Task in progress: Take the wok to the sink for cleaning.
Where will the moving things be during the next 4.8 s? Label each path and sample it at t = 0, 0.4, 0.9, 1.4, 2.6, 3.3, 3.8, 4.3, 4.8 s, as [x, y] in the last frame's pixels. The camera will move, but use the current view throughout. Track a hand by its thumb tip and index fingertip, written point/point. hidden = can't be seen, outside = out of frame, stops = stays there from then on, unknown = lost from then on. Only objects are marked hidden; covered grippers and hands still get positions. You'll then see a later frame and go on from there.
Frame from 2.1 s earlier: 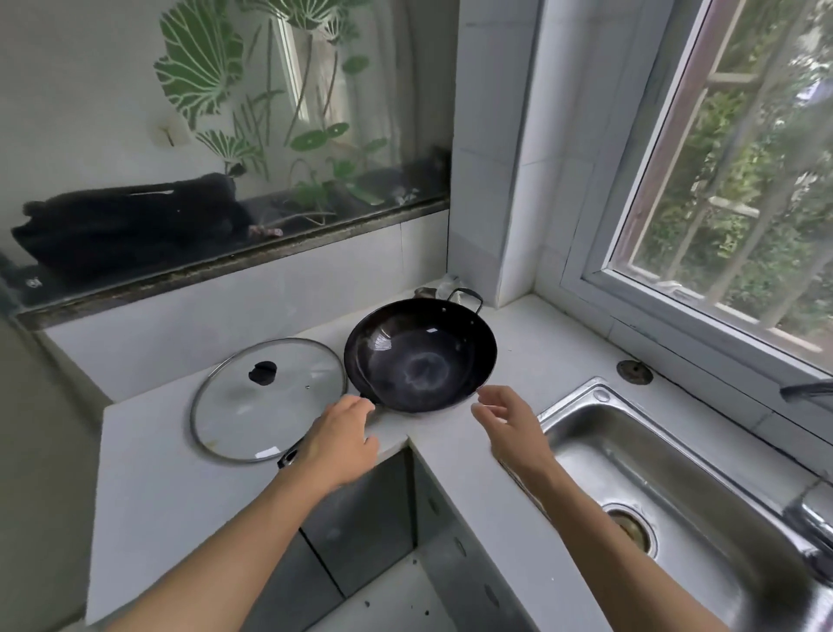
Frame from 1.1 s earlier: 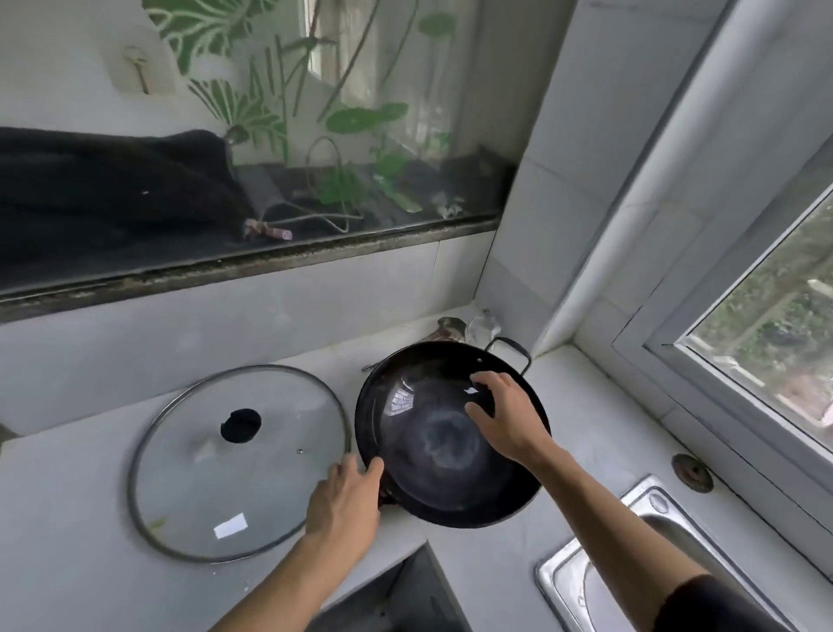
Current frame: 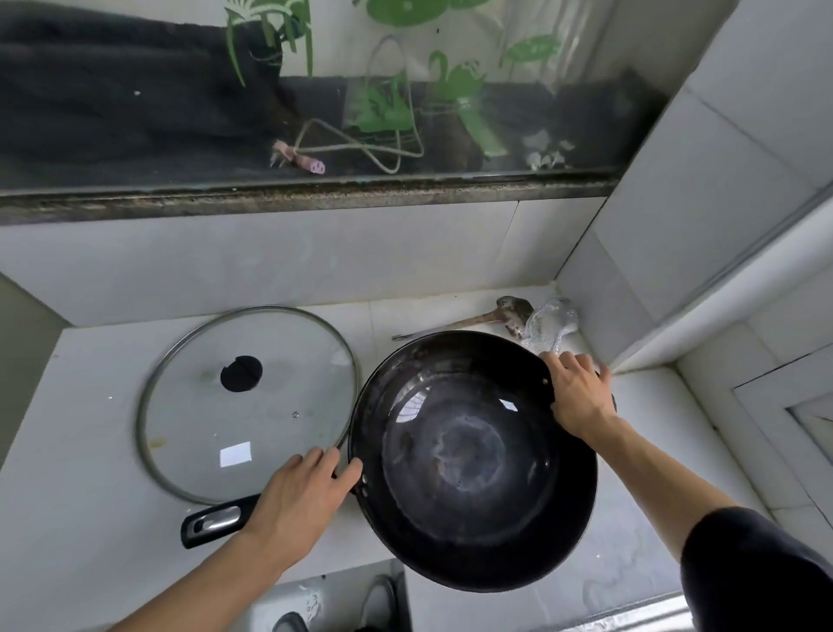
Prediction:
black wok with long handle: [472, 459] [474, 466] [469, 531] outside outside outside outside outside outside
left hand: [281, 535]/[337, 479] [280, 518]/[336, 475] [252, 500]/[315, 471] [323, 567]/[391, 599] outside [579, 614]/outside [582, 621]/outside outside outside
right hand: [562, 404]/[545, 362] [573, 426]/[565, 375] [626, 532]/[635, 475] outside outside outside outside outside outside

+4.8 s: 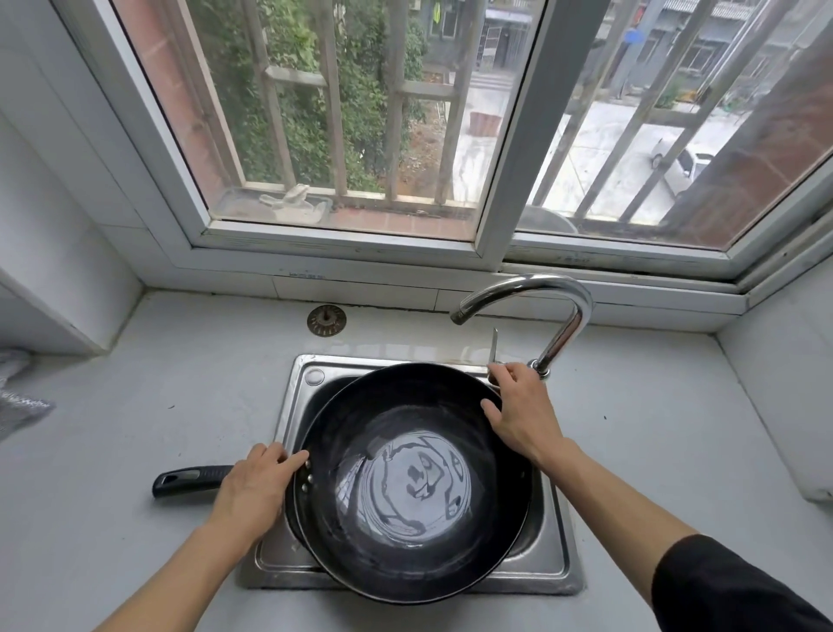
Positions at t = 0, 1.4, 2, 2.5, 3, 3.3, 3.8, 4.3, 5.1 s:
left hand: [261, 527]/[298, 476] [275, 519]/[298, 470] [275, 516]/[297, 468] [275, 513]/[297, 468] [275, 515]/[298, 469] [285, 499]/[302, 458] [266, 497]/[299, 456] [247, 498]/[291, 452] [242, 497]/[302, 450]
right hand: [484, 402]/[491, 371] [501, 384]/[485, 345] [501, 383]/[482, 352] [501, 383]/[480, 350] [500, 382]/[479, 350] [492, 402]/[489, 362] [540, 508]/[520, 428] [534, 471]/[499, 406] [550, 488]/[510, 416]

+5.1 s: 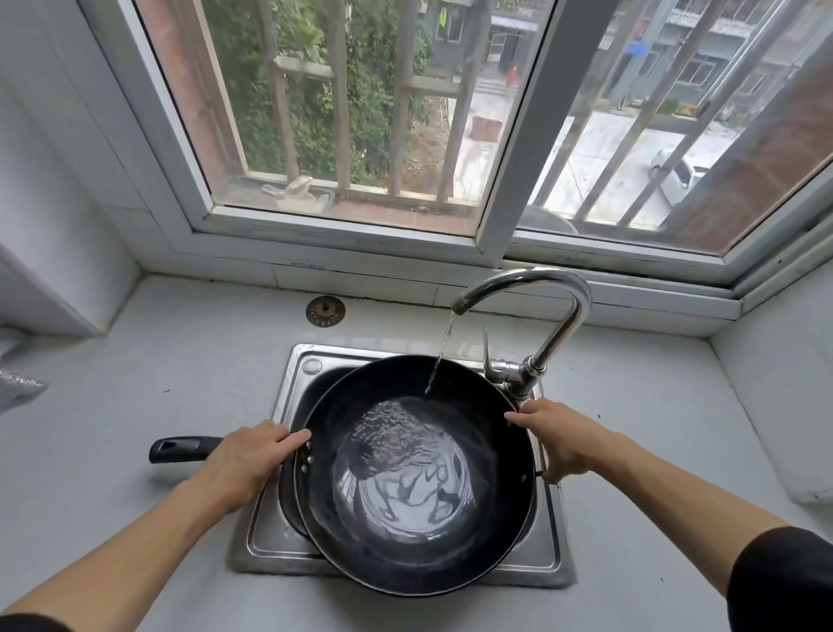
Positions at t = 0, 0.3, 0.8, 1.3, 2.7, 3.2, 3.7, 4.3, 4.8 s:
black wok with long handle: [414, 474] [433, 487] [470, 509] [493, 494] [420, 472] [370, 468] [354, 429] [347, 387] [343, 373]
left hand: [236, 481]/[298, 437] [244, 487]/[313, 441] [286, 464]/[357, 436] [328, 426]/[386, 407] [240, 398]/[311, 380] [159, 421]/[249, 392] [139, 413]/[226, 375] [148, 392]/[217, 354] [149, 388]/[208, 354]
right hand: [543, 481]/[506, 410] [575, 497]/[532, 432] [635, 559]/[586, 483] [664, 573]/[616, 484] [562, 535]/[539, 448] [506, 511]/[486, 427] [485, 457]/[462, 385] [467, 411]/[456, 344] [466, 394]/[457, 332]

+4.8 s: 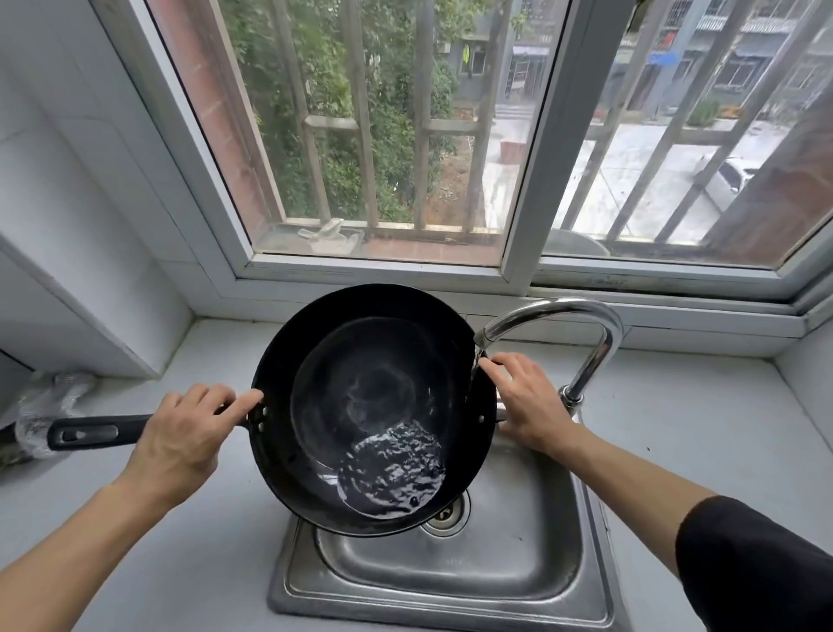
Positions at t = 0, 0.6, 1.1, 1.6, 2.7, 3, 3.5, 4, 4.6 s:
black wok with long handle: [372, 409] [408, 394] [438, 401] [477, 397] [522, 443] [530, 475] [556, 488] [576, 476] [567, 468]
left hand: [195, 428]/[247, 394] [243, 415]/[286, 382] [280, 409]/[323, 376] [327, 392]/[365, 364] [373, 405]/[410, 382] [379, 419]/[417, 400] [395, 416]/[436, 396] [424, 397]/[457, 381] [423, 392]/[456, 375]
right hand: [498, 429]/[485, 365] [533, 412]/[521, 351] [583, 451]/[559, 374] [629, 474]/[607, 386] [702, 572]/[667, 449] [717, 623]/[685, 485] outside/[722, 524] outside/[750, 520] outside/[727, 519]

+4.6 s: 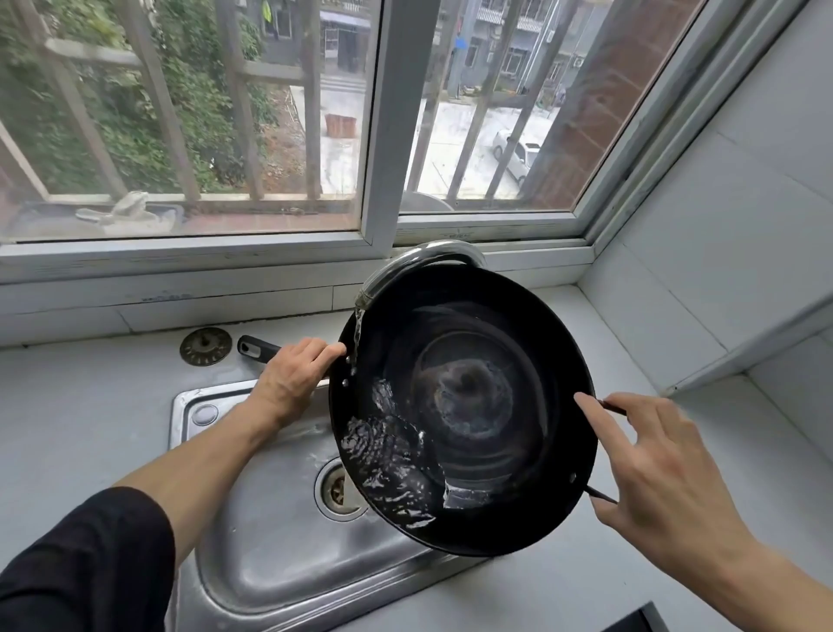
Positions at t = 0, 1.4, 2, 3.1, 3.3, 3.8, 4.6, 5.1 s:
black wok with long handle: [463, 409] [343, 513] [338, 532] [342, 506] [338, 508] [337, 508] [342, 507] [348, 509]
left hand: [303, 379]/[338, 351] [124, 496]/[179, 452] [113, 555]/[162, 527] [148, 542]/[177, 511] [156, 526]/[170, 512] [158, 516]/[170, 509] [135, 538]/[162, 527] [144, 557]/[171, 539]
right hand: [622, 517]/[591, 408] [498, 521]/[465, 442] [480, 510]/[444, 446] [482, 485]/[448, 439] [463, 455]/[454, 451] [473, 467]/[458, 460] [476, 452]/[425, 406] [477, 476]/[431, 403]

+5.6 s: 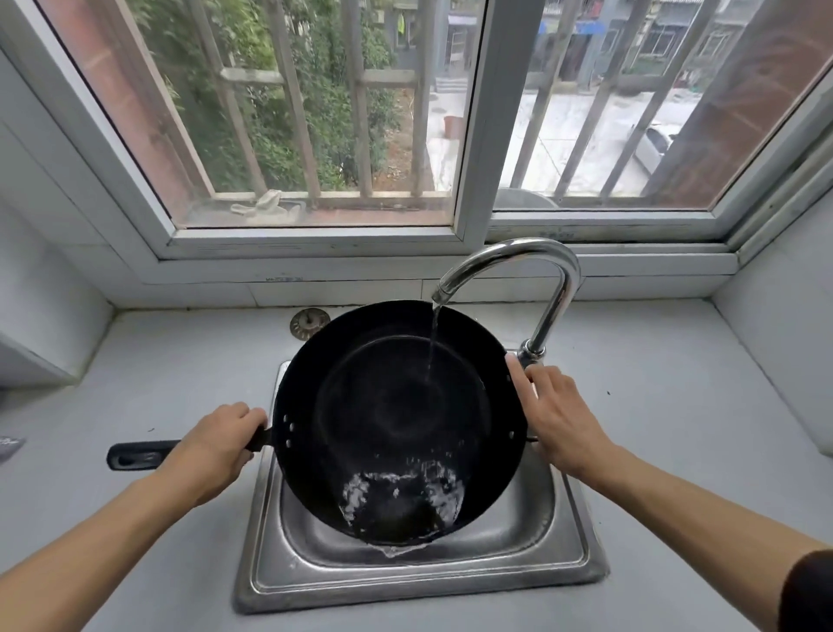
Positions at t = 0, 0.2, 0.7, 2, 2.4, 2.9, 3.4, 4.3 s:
black wok with long handle: [400, 424] [399, 420] [403, 419] [465, 392] [470, 396] [431, 390] [392, 386] [368, 388]
left hand: [246, 451]/[257, 433] [243, 463]/[252, 443] [242, 461]/[253, 446] [302, 390]/[323, 378] [304, 385]/[328, 376] [272, 405]/[286, 398] [235, 429]/[245, 420] [217, 449]/[225, 436]
right hand: [553, 443]/[518, 355] [544, 436]/[519, 354] [528, 435]/[514, 379] [567, 443]/[585, 400] [573, 453]/[590, 406] [551, 429]/[556, 384] [524, 414]/[514, 366] [506, 397]/[494, 357]

